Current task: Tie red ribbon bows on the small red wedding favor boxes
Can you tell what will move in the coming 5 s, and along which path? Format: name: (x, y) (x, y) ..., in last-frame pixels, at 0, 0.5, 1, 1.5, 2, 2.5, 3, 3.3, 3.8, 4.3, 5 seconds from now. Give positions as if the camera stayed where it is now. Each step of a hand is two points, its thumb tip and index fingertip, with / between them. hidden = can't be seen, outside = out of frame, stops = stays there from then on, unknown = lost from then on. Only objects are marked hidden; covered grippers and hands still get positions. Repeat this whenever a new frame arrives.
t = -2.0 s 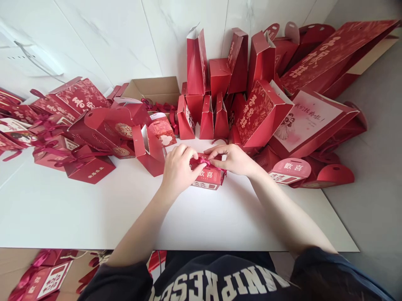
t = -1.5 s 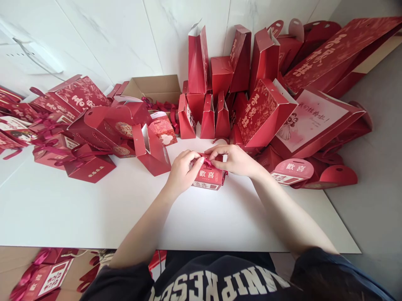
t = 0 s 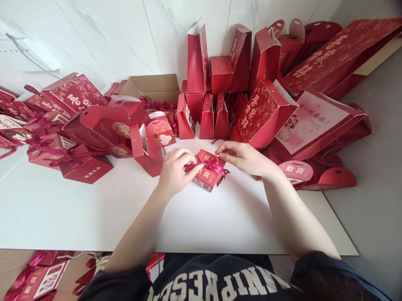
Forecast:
left hand: (200, 164)/(194, 167) (192, 166)/(196, 161) (198, 169)/(203, 158) (200, 163)/(198, 168) (199, 167)/(198, 165) (199, 163)/(198, 171) (200, 164)/(194, 172) (197, 160)/(191, 170) (196, 160)/(197, 172) (193, 159)/(189, 170) (192, 161)/(191, 172)
right hand: (222, 155)/(216, 157) (215, 165)/(209, 163) (213, 167)/(207, 167) (222, 174)/(218, 179) (222, 164)/(214, 162) (215, 165)/(214, 168) (212, 163)/(217, 172) (214, 162)/(220, 171) (216, 165)/(218, 170) (219, 164)/(223, 170) (216, 160)/(216, 169)

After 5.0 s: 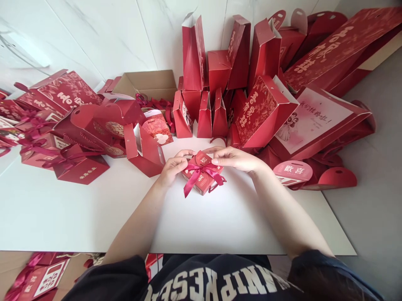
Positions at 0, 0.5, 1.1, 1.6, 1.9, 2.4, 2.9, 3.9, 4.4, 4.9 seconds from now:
left hand: (188, 162)/(187, 173) (186, 159)/(183, 173) (190, 163)/(183, 170) (192, 161)/(187, 173) (192, 163)/(186, 177) (190, 159)/(182, 172) (184, 157)/(180, 163) (182, 181)/(182, 186) (182, 181)/(181, 188) (192, 187)/(190, 182)
right hand: (212, 162)/(213, 171) (212, 159)/(205, 164) (213, 161)/(212, 170) (211, 154)/(213, 154) (207, 171)/(211, 171) (215, 173)/(218, 180) (216, 158)/(213, 160) (205, 163)/(209, 172) (205, 163)/(212, 170) (204, 162)/(215, 169)

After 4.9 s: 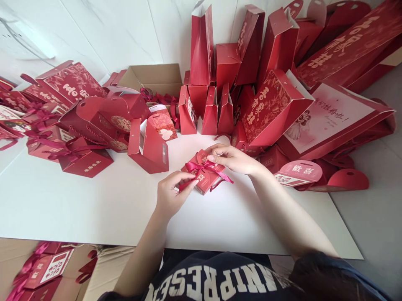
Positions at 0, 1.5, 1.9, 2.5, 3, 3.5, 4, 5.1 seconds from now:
left hand: (196, 183)/(194, 178) (184, 168)/(185, 179) (189, 174)/(188, 187) (190, 177)/(188, 191) (199, 169)/(195, 165) (194, 165)/(193, 167) (197, 165)/(181, 171) (199, 166)/(200, 164)
right hand: (209, 158)/(221, 166) (208, 162)/(213, 169) (210, 159)/(216, 167) (210, 157)/(215, 165) (209, 156)/(212, 161) (192, 187)/(195, 186) (199, 182)/(199, 185) (221, 170)/(222, 168)

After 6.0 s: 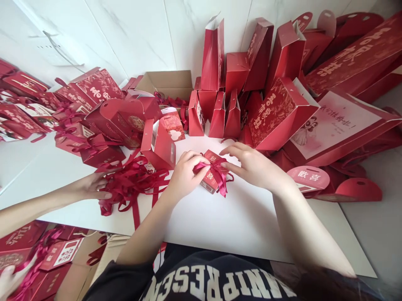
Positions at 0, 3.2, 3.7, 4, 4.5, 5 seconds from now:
loose red satin ribbon: hidden (124, 168) (132, 93) outside (186, 86) hidden
left hand: (208, 167)/(211, 166) (133, 170)/(116, 162) unknown
right hand: (224, 163)/(222, 158) (228, 163)/(227, 164) (228, 163)/(227, 163) (228, 163)/(227, 164) (229, 162)/(229, 164) (223, 161)/(223, 165)

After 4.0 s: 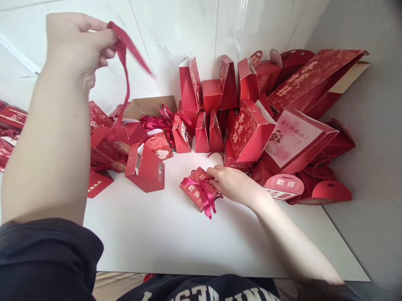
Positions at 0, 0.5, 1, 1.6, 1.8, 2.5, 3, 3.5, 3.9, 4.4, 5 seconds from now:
small red favor box with ribbon bow: (199, 188) (200, 187) (201, 188) (200, 190) (199, 190) (202, 187) (208, 186) (208, 186) (205, 186) (202, 186) (199, 186)
loose red satin ribbon: (124, 54) (167, 114) hidden hidden hidden hidden hidden hidden hidden hidden hidden
left hand: (105, 28)/(105, 37) (171, 112)/(162, 108) (195, 186)/(193, 183) (195, 185)/(186, 192) (195, 181)/(183, 191) (202, 190)/(205, 184) (201, 194)/(197, 193) (199, 185)/(207, 182) (195, 183)/(196, 181) (194, 184)/(190, 191) (192, 177)/(185, 186)
right hand: (214, 179)/(213, 180) (214, 178)/(214, 180) (206, 179)/(208, 183) (203, 178)/(206, 187) (204, 182)/(204, 187) (204, 177)/(203, 182) (207, 171)/(210, 179) (208, 172)/(208, 179) (211, 184)/(208, 183) (207, 178)/(206, 184) (207, 181)/(203, 184)

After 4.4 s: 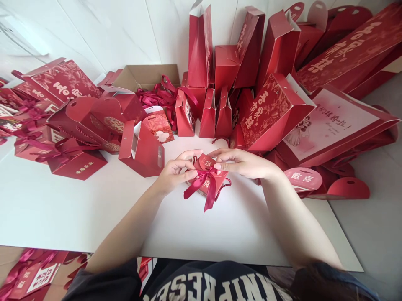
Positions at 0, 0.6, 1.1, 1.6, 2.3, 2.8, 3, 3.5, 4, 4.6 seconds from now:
small red favor box with ribbon bow: (208, 176) (204, 175) (205, 175) (204, 176) (202, 176) (202, 177) (201, 177) stops
left hand: (199, 173)/(193, 180) (196, 164)/(187, 174) (201, 171)/(188, 176) (201, 172)/(187, 177) (196, 164)/(183, 175) (194, 164)/(183, 176) (195, 163)/(184, 176) (191, 160)/(195, 174) (192, 162)/(188, 174) (195, 163)/(182, 173)
right hand: (215, 167)/(212, 173) (215, 170)/(209, 173) (215, 171)/(212, 175) (212, 164)/(210, 174) (209, 165)/(206, 172) (211, 168)/(213, 177) (210, 166)/(211, 174) (206, 177)/(219, 177) (218, 173)/(217, 177) (223, 182)/(223, 189)

